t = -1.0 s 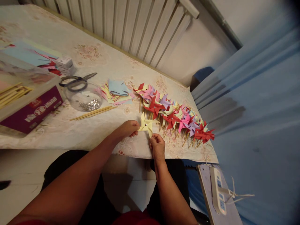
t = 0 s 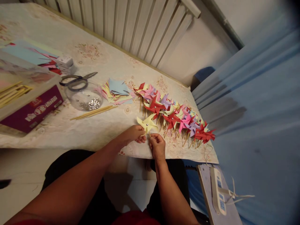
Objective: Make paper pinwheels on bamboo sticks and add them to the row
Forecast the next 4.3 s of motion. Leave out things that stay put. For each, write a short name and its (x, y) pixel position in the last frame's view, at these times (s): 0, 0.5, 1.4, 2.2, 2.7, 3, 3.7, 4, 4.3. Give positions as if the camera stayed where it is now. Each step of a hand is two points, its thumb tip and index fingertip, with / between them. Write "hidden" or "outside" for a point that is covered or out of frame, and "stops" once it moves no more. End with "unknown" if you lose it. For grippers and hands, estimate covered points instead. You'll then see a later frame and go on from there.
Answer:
pale yellow paper pinwheel on a bamboo stick: (147, 125) (147, 126) (150, 131) (153, 136) (152, 138) (153, 135) (149, 133) (146, 131) (144, 131)
left hand: (147, 133)/(146, 135) (129, 127)/(130, 125) (127, 133)/(128, 133) (127, 133)/(128, 132) (127, 132)/(128, 132) (127, 132)/(127, 131) (132, 132)/(132, 124) (133, 133)/(135, 126) (132, 133)/(135, 127)
right hand: (150, 137)/(151, 136) (151, 138)/(151, 136) (156, 145)/(155, 141) (158, 148)/(156, 146) (157, 150)/(155, 148) (158, 149)/(156, 146) (156, 147)/(152, 144) (153, 144)/(150, 142) (152, 143)/(149, 141)

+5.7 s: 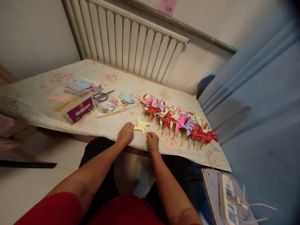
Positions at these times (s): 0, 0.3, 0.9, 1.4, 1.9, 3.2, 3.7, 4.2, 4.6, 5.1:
pale yellow paper pinwheel on a bamboo stick: (142, 126) (145, 127) (151, 140) (149, 142) stops
left hand: (132, 129)/(134, 129) (127, 131)/(130, 128) (136, 138)/(137, 140) (142, 140)/(141, 142) (144, 144)/(142, 146) (150, 151)/(149, 152) (151, 150)/(149, 151) (139, 145)/(141, 137) (139, 146)/(141, 144) (143, 150)/(144, 150)
right hand: (148, 136)/(146, 134) (150, 138)/(148, 136) (156, 152)/(155, 152) (154, 154)/(153, 155) (155, 154)/(154, 154) (153, 154)/(152, 154) stops

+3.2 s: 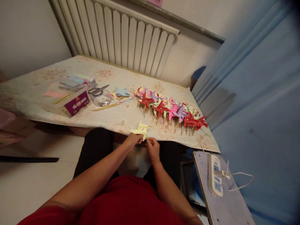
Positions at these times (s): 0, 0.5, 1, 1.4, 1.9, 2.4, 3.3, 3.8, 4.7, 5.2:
left hand: (144, 137)/(143, 138) (145, 136)/(143, 137) (134, 132)/(135, 125) (134, 134)/(136, 132) (138, 137)/(139, 137) (141, 136)/(139, 136) (145, 137)/(142, 139) (145, 137)/(142, 140) (136, 134)/(138, 129) (138, 136)/(139, 134)

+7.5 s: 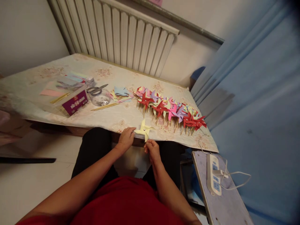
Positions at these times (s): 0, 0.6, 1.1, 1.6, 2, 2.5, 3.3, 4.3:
left hand: (134, 132)/(137, 130) (138, 136)/(140, 138) (140, 139)/(140, 141) (143, 140)/(141, 141) (140, 139)/(138, 139) (134, 133)/(136, 128) (138, 136)/(139, 137) (145, 137)/(143, 140)

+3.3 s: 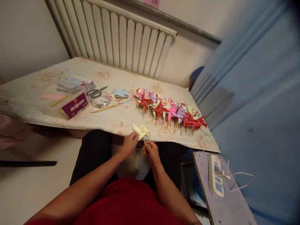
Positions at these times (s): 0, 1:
left hand: (138, 137)/(139, 139) (144, 139)/(142, 141)

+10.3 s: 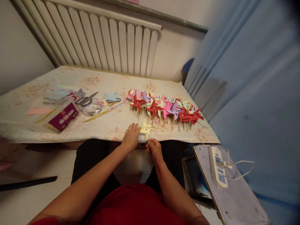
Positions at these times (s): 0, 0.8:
left hand: (135, 135)/(141, 129) (138, 139)/(145, 136)

